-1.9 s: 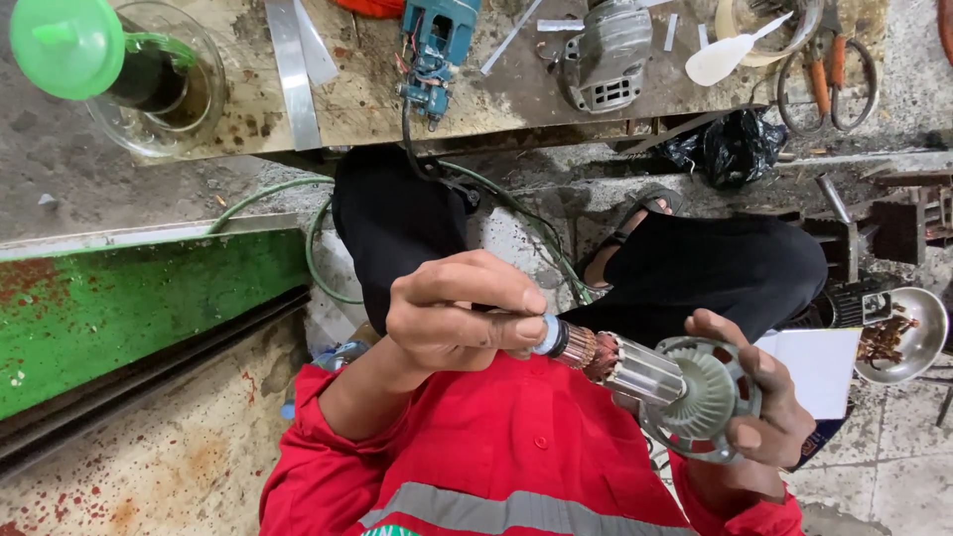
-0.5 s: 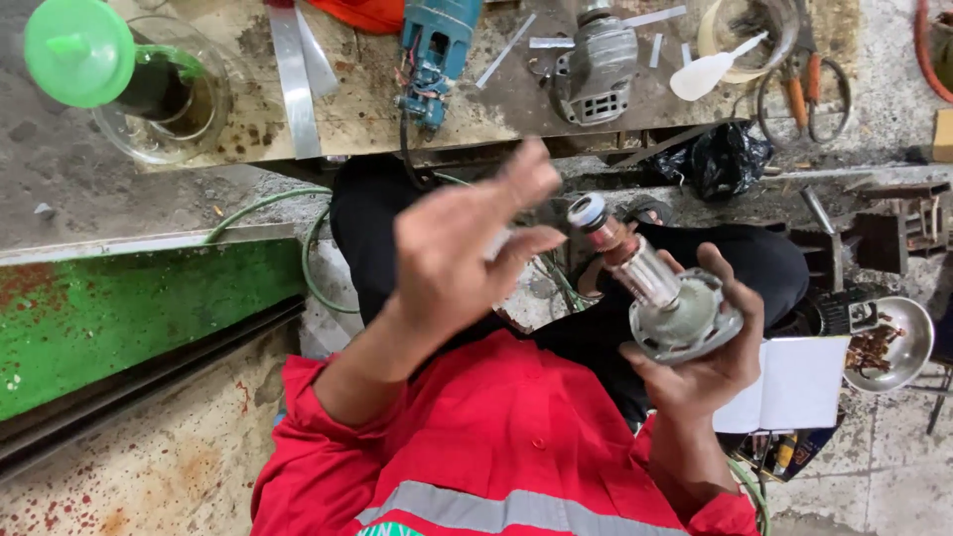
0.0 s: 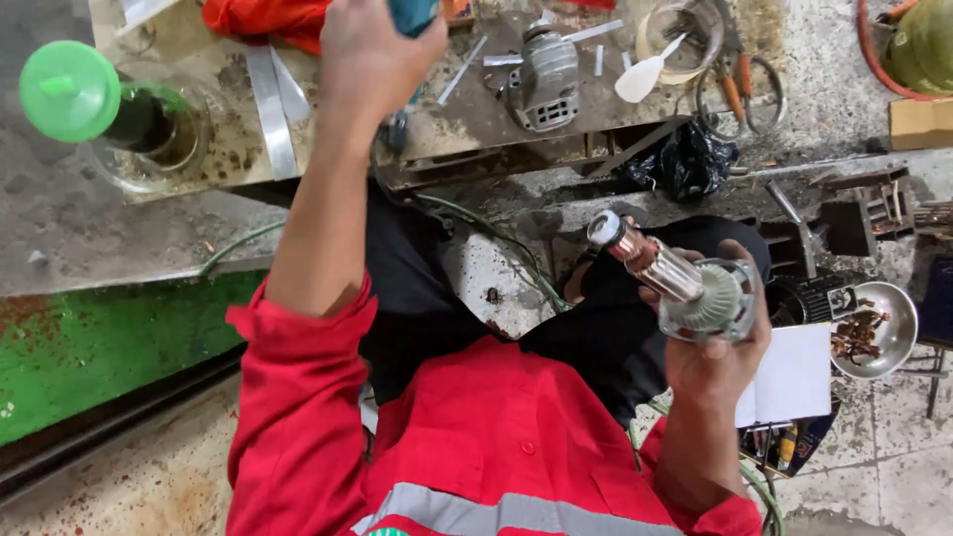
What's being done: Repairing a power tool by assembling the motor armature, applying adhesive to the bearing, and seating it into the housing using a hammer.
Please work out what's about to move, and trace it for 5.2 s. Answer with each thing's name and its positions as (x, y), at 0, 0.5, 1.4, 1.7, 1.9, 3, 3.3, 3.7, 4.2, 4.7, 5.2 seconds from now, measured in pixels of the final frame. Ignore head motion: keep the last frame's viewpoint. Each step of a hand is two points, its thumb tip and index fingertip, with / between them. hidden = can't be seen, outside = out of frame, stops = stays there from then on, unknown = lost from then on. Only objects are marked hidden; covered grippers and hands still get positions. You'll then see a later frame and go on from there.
motor armature with grey bearing plate: (682, 281) (664, 284) (620, 289) (614, 277) (607, 274) (584, 136) (614, 97) (619, 118) (618, 127) (541, 212) (504, 252)
teal motor housing: (410, 22) (531, 256) (560, 274) (553, 270) (552, 269) (562, 233) (586, 238) (596, 273) (596, 277) (507, 266) (496, 261)
left hand: (445, 20)/outside (571, 291)/(522, 189) (602, 300)/(579, 220) (599, 298)/(584, 218) (595, 313)/(589, 218) (615, 218)/(583, 104) (604, 142)/(611, 75) (652, 160)/(633, 101) (650, 165)/(627, 106) (571, 268)/(532, 164) (539, 304)/(481, 202)

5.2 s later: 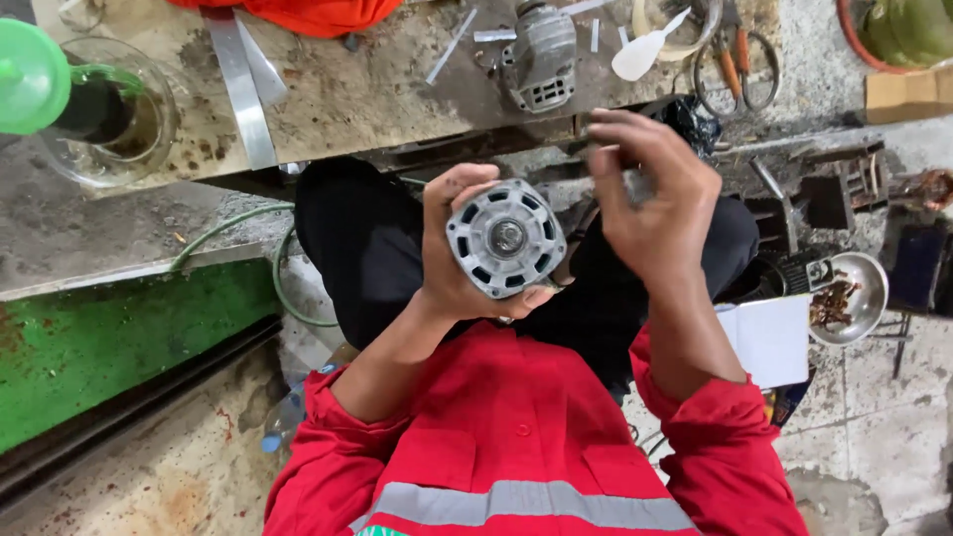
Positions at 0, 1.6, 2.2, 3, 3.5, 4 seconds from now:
motor armature with grey bearing plate: (506, 238) (688, 431) (735, 436) (600, 318) stops
teal motor housing: (503, 250) (686, 439) (724, 436) (567, 319) (565, 325) (574, 324)
steel hammer: hidden outside (822, 534) (699, 354) (691, 359) (692, 345)
left hand: (545, 293)/(479, 184) (673, 430)/(731, 396) (733, 482)/(757, 393) (640, 384)/(594, 274) (638, 356)/(594, 285) (647, 347)/(603, 285)
right hand: (600, 151)/(593, 136) outside outside/(784, 528) (703, 377)/(689, 344) (700, 372)/(687, 355) (701, 366)/(686, 332)

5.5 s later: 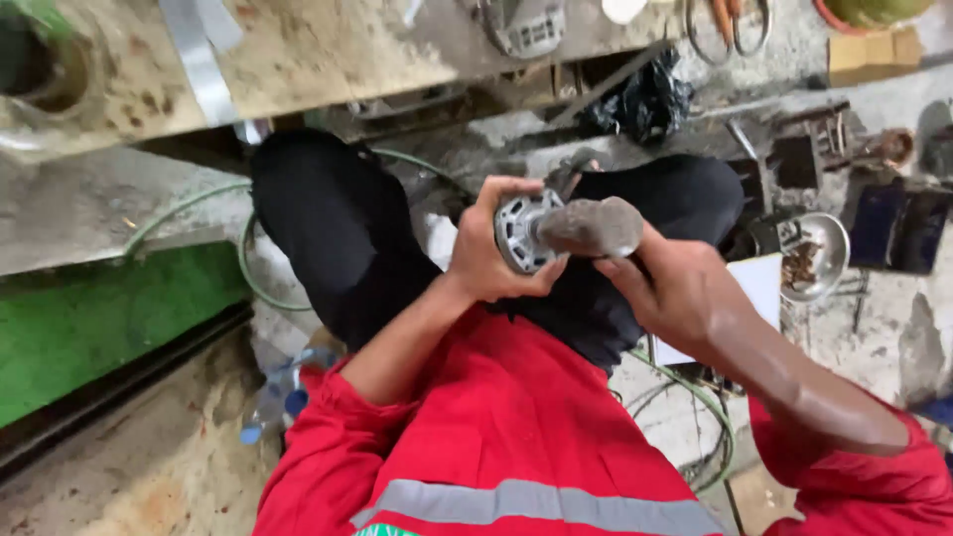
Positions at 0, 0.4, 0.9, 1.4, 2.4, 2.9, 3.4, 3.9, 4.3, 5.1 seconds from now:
motor armature with grey bearing plate: (526, 232) (519, 167) (526, 181) (535, 196) (557, 209) (549, 208) (517, 209) (402, 162) (400, 149) (552, 207)
teal motor housing: (506, 241) (525, 233) (533, 252) (498, 203) (519, 212) (519, 212) (497, 219) (441, 225) (439, 221) (516, 215)
steel hammer: (608, 235) (646, 151) (629, 160) (864, 276) (783, 204) (659, 210) (583, 181) outside outside (399, 2)
left hand: (559, 249)/(533, 170) (511, 198)/(541, 127) (500, 244)/(563, 107) (564, 241)/(533, 148) (580, 254)/(556, 159) (579, 242)/(549, 154) (552, 236)/(512, 156) (425, 186)/(409, 123) (418, 182)/(418, 112) (589, 253)/(550, 153)
right hand: (612, 255)/(617, 218) (580, 221)/(618, 176) (554, 225)/(603, 181) (795, 221)/(767, 195) (717, 225)/(733, 257) (656, 250)/(665, 267) (589, 215)/(607, 219) outside (384, 12)/outside (612, 214)/(561, 211)

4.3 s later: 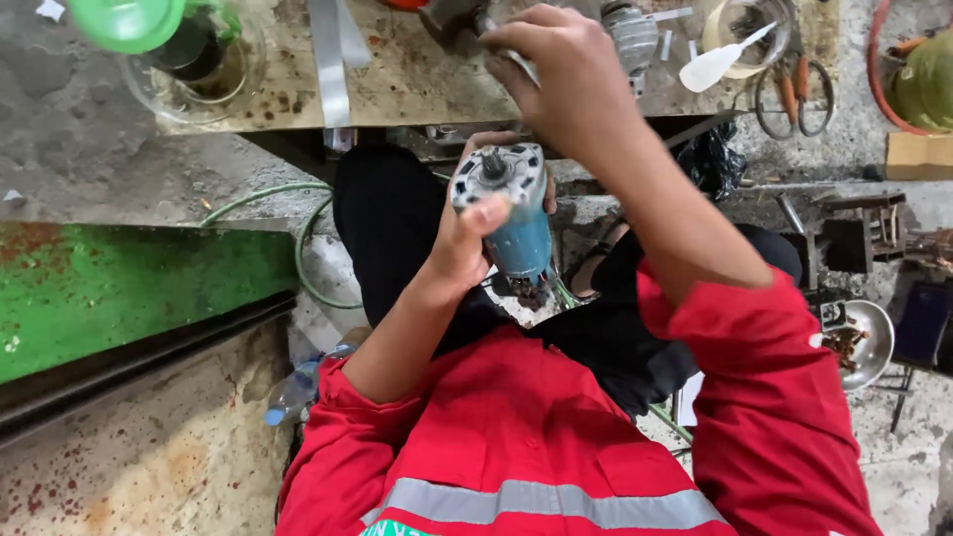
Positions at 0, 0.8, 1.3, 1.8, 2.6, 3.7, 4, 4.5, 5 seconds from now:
motor armature with grey bearing plate: (497, 176) (622, 245) (655, 250) (723, 181) (709, 185) (703, 267) (701, 260) (695, 184) (688, 211)
teal motor housing: (518, 241) (586, 248) (615, 253) (669, 204) (678, 212) (674, 248) (666, 248) (668, 247) (652, 221)
steel hammer: (484, 30) (505, 60) stops
left hand: (510, 204)/(516, 148) (649, 292)/(626, 199) (663, 315)/(639, 180) (708, 259)/(726, 109) (689, 250)/(715, 134) (694, 260)/(717, 203) (698, 300)/(720, 184) (691, 193)/(714, 158) (701, 246)/(707, 184)
right hand: (500, 66)/(493, 41) (677, 259)/(633, 247) (647, 311)/(641, 202) (689, 215)/(720, 138) (713, 207)/(691, 153) (664, 302)/(717, 227) (662, 312)/(717, 213) (713, 237)/(728, 196) (714, 245)/(716, 204)

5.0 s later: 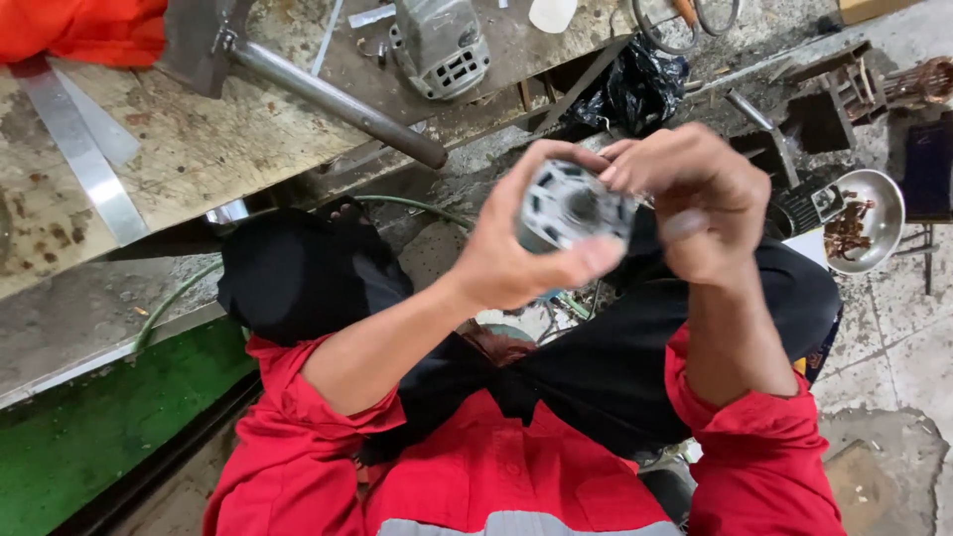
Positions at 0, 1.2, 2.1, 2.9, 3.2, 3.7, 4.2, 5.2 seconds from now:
motor armature with grey bearing plate: (578, 208) hidden (526, 219) (548, 246) (541, 243) (533, 234) (525, 225) (578, 251)
teal motor housing: (539, 235) hidden (485, 229) (509, 256) (504, 255) (498, 244) (493, 234) (534, 256)
steel hammer: (301, 86) (289, 79) (800, 187) (705, 233) (687, 252) (327, 157) (319, 133) (319, 133)
left hand: (602, 254)/(594, 162) (602, 235)/(565, 137) (566, 265)/(527, 168) (581, 285)/(554, 201) (571, 280)/(547, 196) (558, 268)/(524, 174) (565, 267)/(535, 175) (608, 303)/(590, 193)
right hand: (620, 246)/(612, 185) (347, 162)/(336, 95) (742, 231)/(709, 242) (704, 263)/(680, 320) (667, 273)/(670, 325) (353, 184)/(336, 147) (580, 232)/(516, 218) (608, 272)/(597, 213)

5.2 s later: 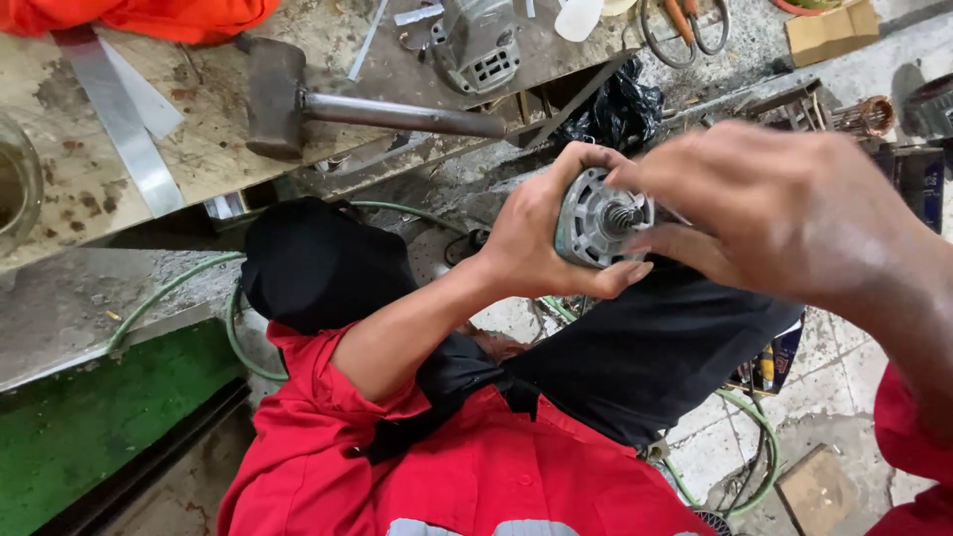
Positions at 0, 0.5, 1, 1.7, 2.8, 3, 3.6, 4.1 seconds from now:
motor armature with grey bearing plate: (609, 220) (608, 215) (569, 171) (549, 215) (573, 252) (555, 231) (566, 173) (567, 171)
teal motor housing: (567, 226) (565, 222) (526, 191) hidden (532, 260) (512, 238) (605, 176) (532, 187)
steel hammer: (365, 112) (365, 112) (365, 112) (320, 99) (706, 101) outside outside outside
left hand: (636, 267)/(620, 168) (638, 269)/(621, 170) (606, 217)/(579, 129) (586, 220)/(560, 144) (592, 291)/(565, 151) (569, 265)/(564, 136) (581, 213)/(575, 136) (595, 204)/(578, 130)
right hand: (636, 239)/(629, 184) (643, 240)/(661, 130) (611, 192)/(608, 80) (366, 119)/(354, 73) (715, 132)/(688, 137) (729, 22)/outside outside (603, 167)/(572, 161)

